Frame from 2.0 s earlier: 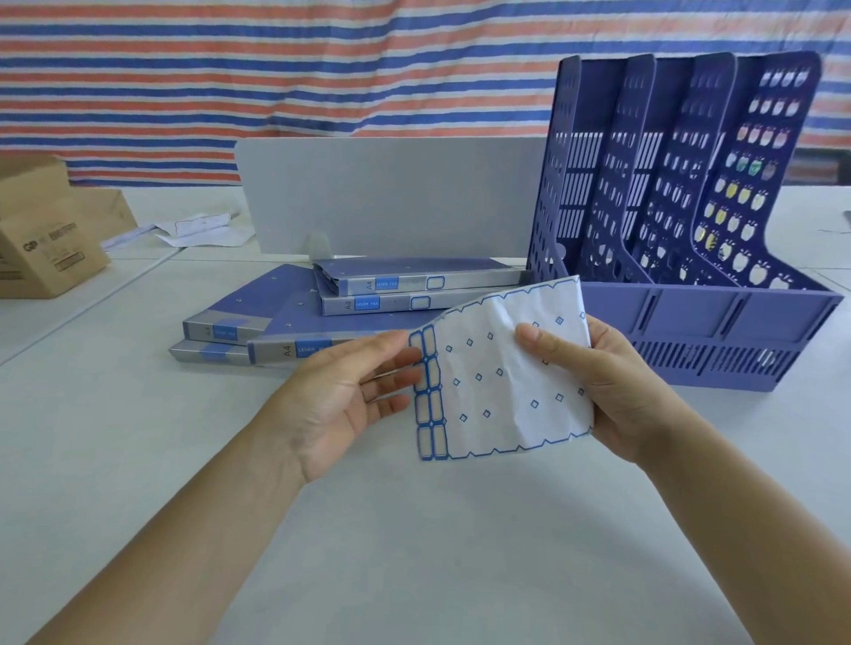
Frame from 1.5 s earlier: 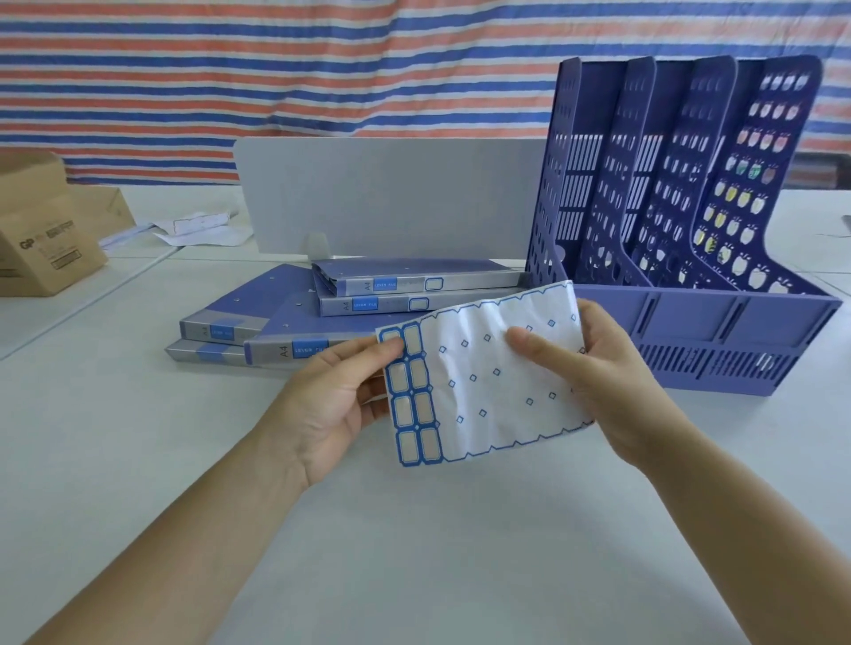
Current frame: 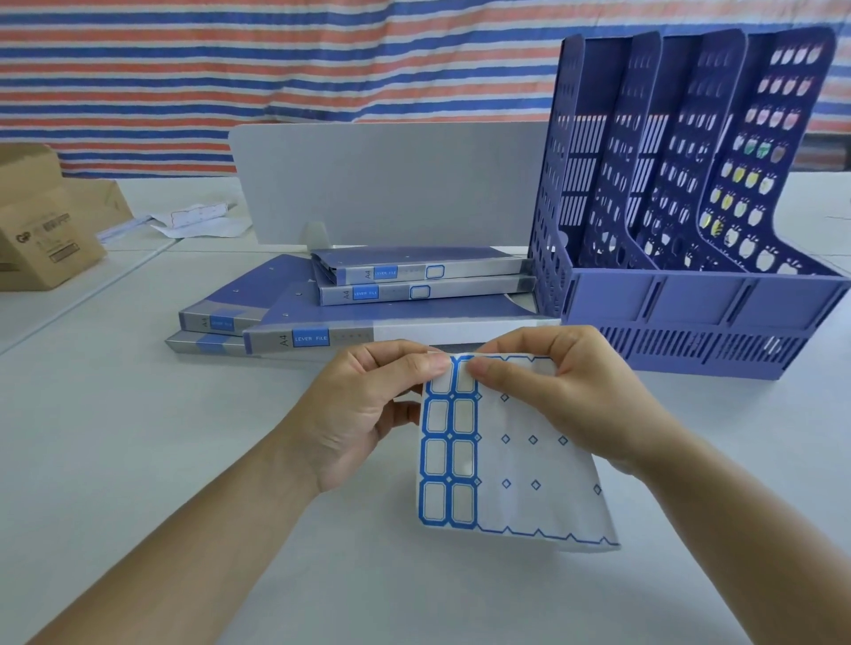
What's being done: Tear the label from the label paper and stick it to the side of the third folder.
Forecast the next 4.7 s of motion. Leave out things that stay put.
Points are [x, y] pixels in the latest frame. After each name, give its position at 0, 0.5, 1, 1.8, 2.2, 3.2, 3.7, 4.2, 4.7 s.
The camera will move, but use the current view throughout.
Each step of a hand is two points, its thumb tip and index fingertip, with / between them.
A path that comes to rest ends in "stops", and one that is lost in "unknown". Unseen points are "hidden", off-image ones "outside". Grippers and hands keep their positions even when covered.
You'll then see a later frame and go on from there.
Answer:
white label sheet: [511, 450] [500, 435] [501, 426] [511, 449] [509, 462] [525, 461] stops
blue-bordered label: [464, 375] [456, 370] [456, 370] [459, 377] [460, 380] [483, 329] [443, 310] [396, 296] [389, 312]
blue-bordered label: [439, 375] [430, 377] [431, 376] [435, 378] [434, 378] [442, 406] stops
blue folder with grey spine: [399, 326] [399, 326] [399, 326] [399, 326] [399, 326] [398, 328] [397, 318] [403, 302] [405, 309]
left hand: [441, 362]/[459, 372] [445, 365]/[457, 370] [443, 362]/[458, 370] [441, 368]/[469, 366] [443, 371]/[465, 380] [337, 343]/[353, 309] [353, 329]/[360, 293] [354, 323]/[349, 296] [358, 325]/[350, 302]
right hand: [474, 362]/[470, 366] [464, 360]/[462, 357] [465, 361]/[459, 357] [471, 370]/[454, 343] [470, 370]/[465, 359] [500, 328]/[496, 333] [460, 304]/[458, 311] [409, 284]/[410, 295] [397, 301]/[401, 311]

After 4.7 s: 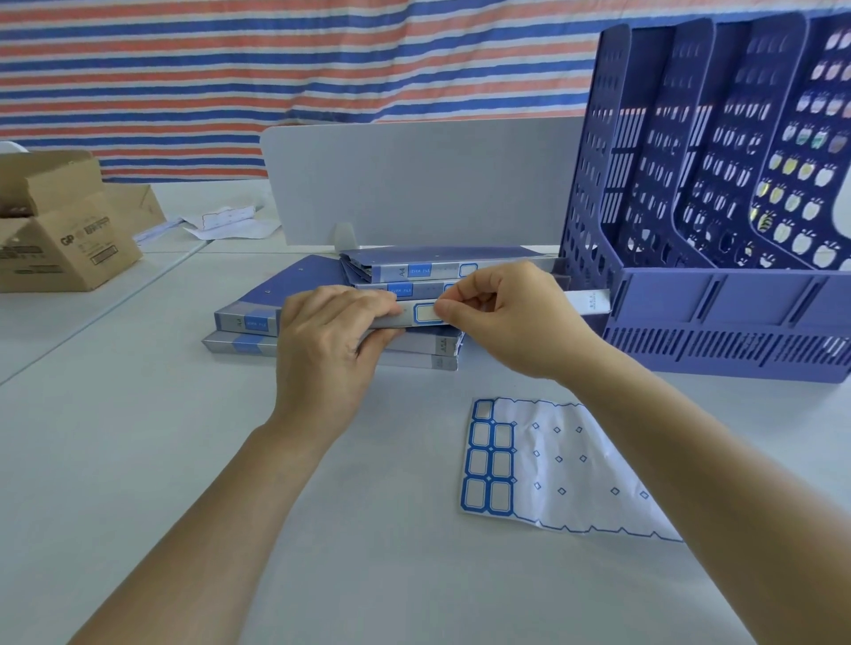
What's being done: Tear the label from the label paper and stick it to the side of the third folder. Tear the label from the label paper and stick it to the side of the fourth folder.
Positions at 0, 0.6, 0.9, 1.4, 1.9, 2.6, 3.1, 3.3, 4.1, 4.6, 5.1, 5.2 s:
white label sheet: [569, 465] [569, 465] [569, 465] [569, 465] [569, 465] [569, 465] [569, 465] [569, 465] [557, 464] [540, 439] [541, 466] [543, 467]
blue-bordered label: [428, 313] [428, 314] [430, 314] [432, 314] [437, 320] [376, 312] [384, 285] [387, 308] [421, 327] stops
blue-bordered label: [483, 410] [483, 410] [483, 410] [483, 410] [483, 410] [483, 410] [483, 410] [483, 410] [459, 382] [464, 353] [477, 345] [477, 349]
blue-bordered label: [480, 434] [480, 434] [480, 434] [480, 434] [480, 434] [480, 434] [480, 434] [480, 434] [455, 417] [458, 390] [455, 379] [457, 382]
blue folder with grey spine: [445, 310] [447, 312] [447, 312] [448, 313] [450, 319] [405, 313] [413, 288] [416, 311] [442, 323] stops
blue folder with grey spine: [332, 328] [332, 328] [332, 328] [332, 328] [332, 328] [354, 329] [363, 329] [384, 339] [413, 357] stops
blue folder with grey spine: [328, 351] [328, 351] [328, 351] [328, 351] [328, 351] [328, 351] [356, 355] [384, 368] [404, 393] stops
left hand: [396, 325]/[388, 303] [402, 319]/[407, 304] [405, 321]/[414, 306] [397, 326]/[390, 305] [400, 334]/[386, 311] [333, 341]/[345, 320] [356, 353]/[354, 294] [370, 364]/[367, 312] [459, 350]/[465, 354] [460, 360]/[465, 349] [464, 365]/[462, 337] [466, 367]/[463, 342]
right hand: [436, 301]/[440, 312] [437, 301]/[441, 313] [439, 302]/[443, 311] [427, 297]/[446, 295] [425, 320]/[459, 309] [440, 357]/[431, 322] [448, 355]/[450, 329] [497, 359]/[490, 330] [502, 387]/[500, 376] [502, 387]/[498, 376] [496, 400]/[494, 406] [496, 392]/[492, 396]

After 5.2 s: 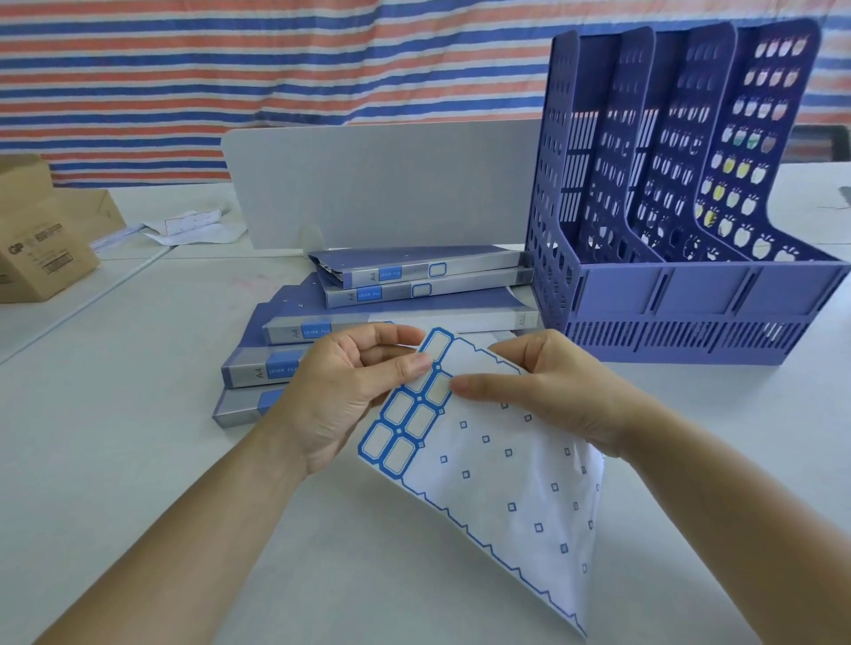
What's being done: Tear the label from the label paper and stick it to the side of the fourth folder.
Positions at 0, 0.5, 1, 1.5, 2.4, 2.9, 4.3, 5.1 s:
white label sheet: [497, 456] [491, 496] [480, 515] [470, 504] [450, 486] [445, 496] [432, 486] [411, 510]
blue-bordered label: [436, 346] [452, 355] [462, 369] [455, 360] [461, 347] [454, 360] [447, 351] [453, 373]
blue-bordered label: [416, 379] [426, 382] [431, 386] [424, 379] [430, 356] [426, 368] [415, 360] [419, 374]
left hand: [425, 364]/[424, 340] [427, 375]/[441, 349] [432, 380]/[439, 349] [430, 370]/[432, 339] [428, 359]/[422, 329] [432, 370]/[426, 332] [420, 365]/[422, 335] [422, 376]/[430, 348]
right hand: [454, 386]/[451, 391] [461, 358]/[459, 366] [458, 368]/[462, 383] [451, 355]/[444, 361] [463, 343]/[453, 356] [453, 358]/[453, 365] [445, 354]/[445, 347] [453, 373]/[441, 363]

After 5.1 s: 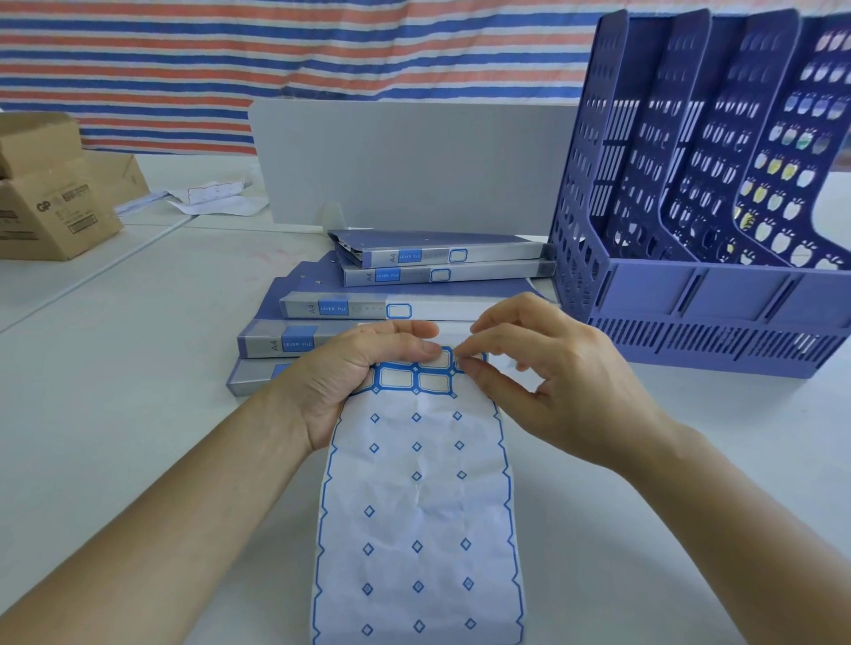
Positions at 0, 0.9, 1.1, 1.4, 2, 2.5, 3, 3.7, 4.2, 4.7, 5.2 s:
white label sheet: [419, 492] [464, 522] stops
blue-bordered label: [399, 310] [399, 310] [399, 310] [399, 310] [410, 311] [417, 299] [413, 296] [420, 296] stops
blue-bordered label: [469, 359] [482, 328] [450, 349] [439, 360] [427, 351] [438, 329] [418, 315] [412, 318] stops
blue-bordered label: [435, 358] [440, 404] [440, 404] [440, 404] [440, 404] [440, 404] hidden hidden hidden hidden hidden
blue folder with grey spine: [420, 306] [420, 306] [420, 306] [420, 306] [426, 309] [436, 299] [435, 292] [441, 292] stops
blue folder with grey spine: [394, 335] [394, 335] [394, 335] [403, 342] [410, 343] [423, 325] [425, 315] [431, 318] [430, 321] stops
left hand: [438, 359]/[448, 332] [342, 327]/[350, 323] [350, 377]/[332, 366] [340, 345]/[327, 320] [360, 334]/[349, 322] [355, 329]/[345, 309] [347, 333]/[371, 321] [357, 327]/[383, 321] [355, 329]/[388, 316] [343, 334]/[397, 312] [346, 335]/[397, 316]
right hand: [471, 359]/[458, 348] [488, 336]/[488, 336] [459, 349]/[456, 350] [443, 361]/[445, 362] [438, 352]/[431, 351] [452, 333]/[446, 329] [426, 320]/[421, 316] [420, 319]/[418, 318] [421, 324]/[418, 321] [423, 324]/[419, 323] [428, 326]/[428, 328]

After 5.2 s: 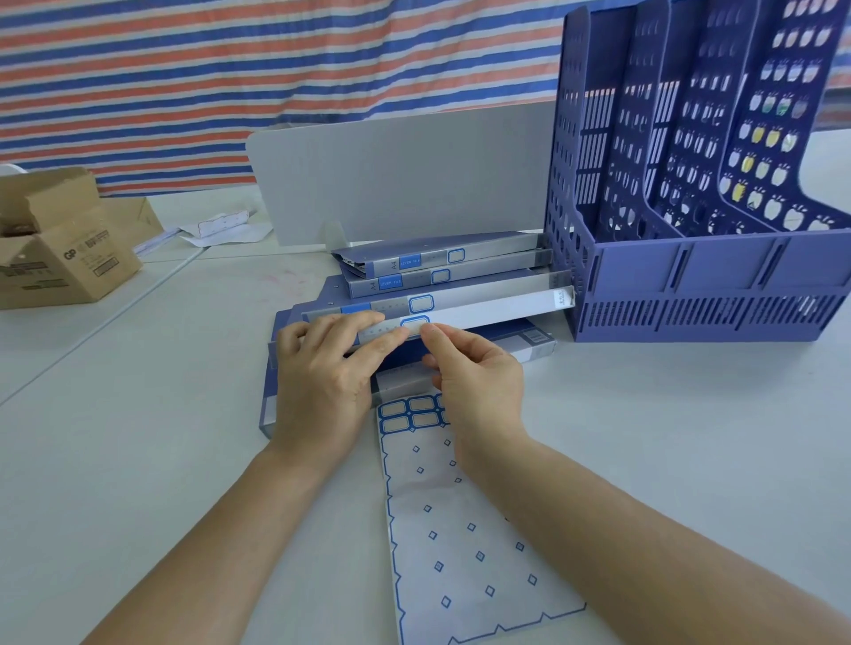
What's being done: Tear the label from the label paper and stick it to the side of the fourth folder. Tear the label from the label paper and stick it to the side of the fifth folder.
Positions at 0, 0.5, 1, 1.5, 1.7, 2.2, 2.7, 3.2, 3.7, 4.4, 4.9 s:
white label sheet: [471, 507] [471, 507] [471, 507] [494, 496] [490, 504] [489, 520] [423, 469] [422, 479] [409, 486] [411, 490] [423, 484]
blue-bordered label: [415, 326] [415, 324] [415, 324] [400, 348] [401, 350] stops
blue-bordered label: hidden hidden hidden hidden hidden hidden [425, 338] [414, 352] [418, 358] [418, 361] [412, 354]
blue folder with grey spine: [431, 322] [431, 321] [434, 320] [422, 342] [423, 344] [415, 342] stops
left hand: [352, 342]/[398, 319] [374, 333]/[370, 313] [372, 337]/[367, 320] [358, 373]/[372, 369] [362, 370]/[373, 363] [354, 356]/[363, 342] [393, 343]/[400, 334] [395, 357]/[393, 341] [397, 357]/[394, 338] [399, 361]/[394, 329] [391, 360]/[390, 333]
right hand: [427, 326]/[427, 328] [426, 301]/[463, 319] [407, 321]/[459, 320] [440, 429]/[452, 379] [441, 442]/[463, 402] [459, 418]/[493, 394] [440, 356]/[443, 352] [429, 334]/[420, 346] [425, 350]/[425, 357] [416, 354]/[418, 363] [411, 344]/[413, 352]

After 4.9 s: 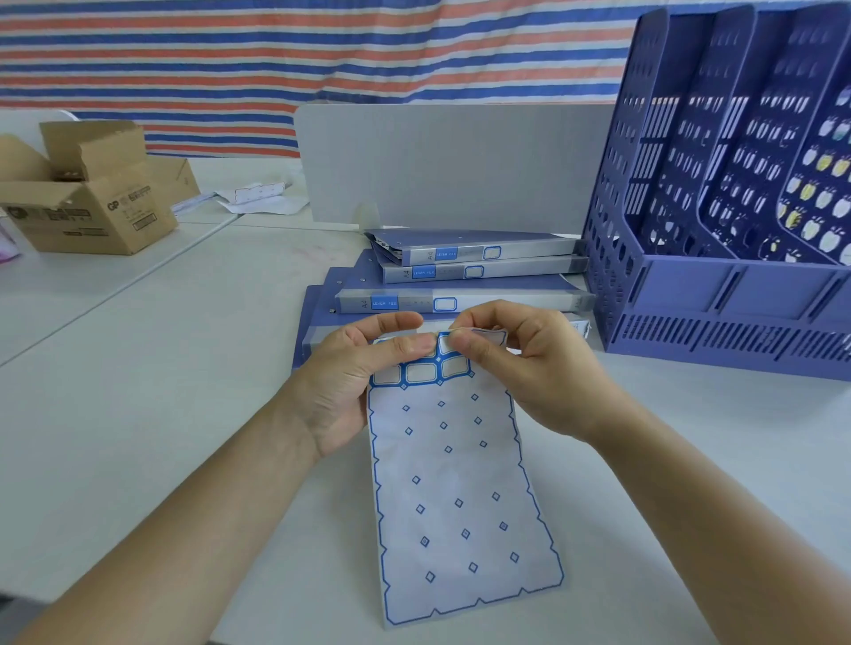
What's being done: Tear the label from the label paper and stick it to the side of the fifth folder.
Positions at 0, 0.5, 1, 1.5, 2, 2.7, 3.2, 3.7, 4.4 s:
white label sheet: [455, 471] [448, 470] [440, 473] [440, 468] [418, 477] [405, 492] [426, 484] [426, 554] [426, 554]
blue-bordered label: [431, 343] [431, 343] [431, 343] [431, 343] [431, 343] [431, 343] [431, 343] [431, 343] [431, 323]
blue-bordered label: [453, 342] [450, 338] [451, 349] [443, 343] [443, 349] [447, 364] [504, 287] [501, 305] [524, 274]
blue folder with grey spine: [455, 368] [455, 368] [455, 368] [455, 368] [455, 368] [455, 368] [455, 368] [439, 370] [442, 347]
left hand: [430, 345]/[429, 319] [425, 340]/[424, 310] [432, 347]/[428, 317] [426, 347]/[426, 324] [421, 350]/[427, 332] [426, 363]/[438, 356] [436, 355]/[426, 357] [424, 388]/[409, 363] [388, 377]/[400, 329]
right hand: [451, 332]/[451, 340] [451, 327]/[451, 338] [443, 341]/[444, 352] [445, 335]/[443, 341] [450, 354]/[433, 309] [451, 375]/[437, 363] [517, 288]/[517, 294] [499, 311]/[495, 311] [519, 284]/[513, 276]

